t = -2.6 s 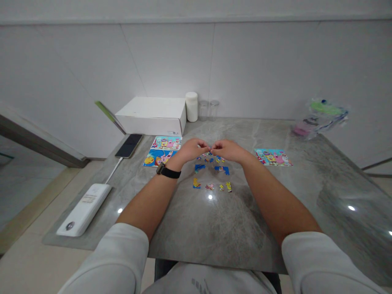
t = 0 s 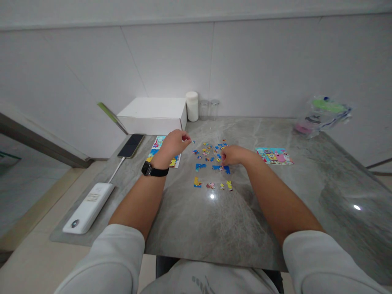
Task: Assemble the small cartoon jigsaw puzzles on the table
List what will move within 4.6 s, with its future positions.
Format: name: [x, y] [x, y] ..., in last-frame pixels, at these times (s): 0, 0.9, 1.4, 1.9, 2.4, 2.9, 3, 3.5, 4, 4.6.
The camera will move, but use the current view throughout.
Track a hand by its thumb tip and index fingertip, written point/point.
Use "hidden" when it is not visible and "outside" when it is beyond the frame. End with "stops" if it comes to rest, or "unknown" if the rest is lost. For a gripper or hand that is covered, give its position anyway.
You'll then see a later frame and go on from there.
left hand: [190, 141]/[188, 141] [192, 155]/[196, 155] [192, 155]/[200, 156] [198, 156]/[206, 157] [200, 155]/[205, 157] [200, 154]/[202, 155] stops
right hand: [225, 166]/[224, 163] [226, 157]/[228, 158] [227, 157]/[225, 155] [228, 155]/[222, 154] [229, 154]/[222, 151] unknown

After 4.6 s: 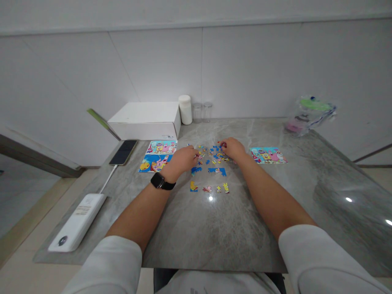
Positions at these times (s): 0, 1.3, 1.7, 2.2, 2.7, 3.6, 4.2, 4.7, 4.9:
small blue puzzle piece: [224, 145] [205, 141] [204, 142] [206, 145] [207, 154] [209, 170] stops
left hand: [196, 157]/[198, 157] [204, 142]/[202, 145] [202, 141]/[200, 145] [204, 148]/[203, 142] [203, 158]/[204, 155] [204, 172]/[205, 169] [204, 171]/[205, 168] [206, 168]/[205, 168] [206, 168]/[205, 169]
right hand: [223, 147]/[221, 145] [205, 143]/[207, 141] [203, 147]/[206, 146] [205, 144]/[209, 147] [210, 153]/[213, 156] [215, 167]/[217, 166] [215, 166]/[217, 166] [220, 171]/[218, 168] [220, 171]/[218, 169]

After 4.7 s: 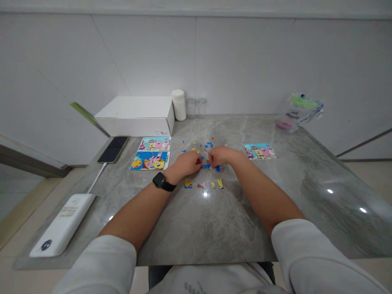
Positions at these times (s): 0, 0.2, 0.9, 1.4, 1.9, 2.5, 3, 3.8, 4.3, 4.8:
left hand: [201, 165]/[199, 165] [201, 164]/[200, 165] [200, 159]/[200, 160] [200, 168]/[199, 165] [200, 165]/[199, 163] [184, 139]/[187, 135] [178, 139]/[181, 135] [184, 145]/[187, 143] [188, 147]/[193, 146] [200, 160]/[204, 160]
right hand: [214, 168]/[212, 164] [214, 167]/[212, 165] [216, 164]/[214, 163] [222, 167]/[218, 165] [222, 165]/[219, 163] [235, 136]/[236, 139] [240, 147]/[237, 144] [233, 155]/[228, 154] [231, 156]/[225, 154] [229, 158]/[223, 157]

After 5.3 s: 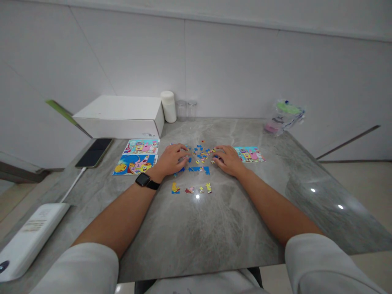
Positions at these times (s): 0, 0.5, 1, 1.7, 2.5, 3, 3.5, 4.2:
blue patterned puzzle piece: hidden [173, 156] [173, 156] [173, 156] [173, 156] [174, 155] [174, 151] [180, 178]
left hand: [187, 159]/[191, 156] [178, 150]/[183, 148] [168, 148]/[171, 136] [170, 143]/[174, 141] [170, 142]/[171, 151] [171, 158]/[176, 155] [173, 154]/[172, 153] [182, 173]/[178, 171]
right hand: [214, 159]/[212, 155] [219, 155]/[216, 151] [215, 157]/[213, 150] [216, 158]/[213, 150] [217, 157]/[214, 151] [217, 158]/[213, 151] [217, 158]/[213, 153] [201, 175]/[197, 172]

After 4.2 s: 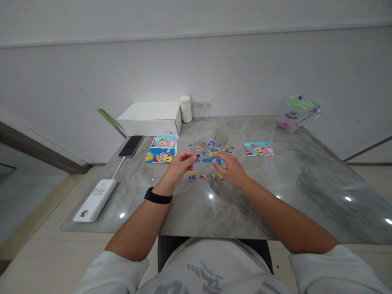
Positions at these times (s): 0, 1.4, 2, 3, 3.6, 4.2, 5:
blue patterned puzzle piece: [197, 157] [205, 170] [201, 172] [201, 175] stops
left hand: [198, 158]/[195, 158] [197, 170]/[201, 163] [201, 176]/[202, 173] [199, 178]/[200, 174] [201, 178]/[202, 178] stops
right hand: [214, 162]/[210, 159] [208, 169]/[207, 173] [206, 172]/[204, 173] [207, 178]/[204, 176] [213, 176]/[209, 174] [207, 178]/[205, 177] [208, 178]/[205, 178]

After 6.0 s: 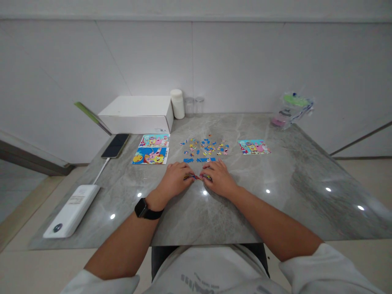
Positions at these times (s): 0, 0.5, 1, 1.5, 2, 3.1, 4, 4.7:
small mostly blue puzzle piece: hidden hidden hidden hidden [209, 139] [215, 156] [203, 169] [204, 169]
left hand: [193, 178]/[194, 176] [180, 159]/[182, 156] [179, 156]/[179, 154] [171, 152]/[173, 150] [172, 152]/[174, 151] [193, 164]/[193, 161] [202, 168]/[199, 173] [203, 171]/[200, 175]
right hand: [203, 178]/[200, 177] [222, 160]/[217, 158] [228, 156]/[224, 154] [224, 144]/[222, 143] [210, 143]/[209, 141] [215, 156]/[216, 155] [203, 171]/[205, 170] [202, 173]/[205, 176]

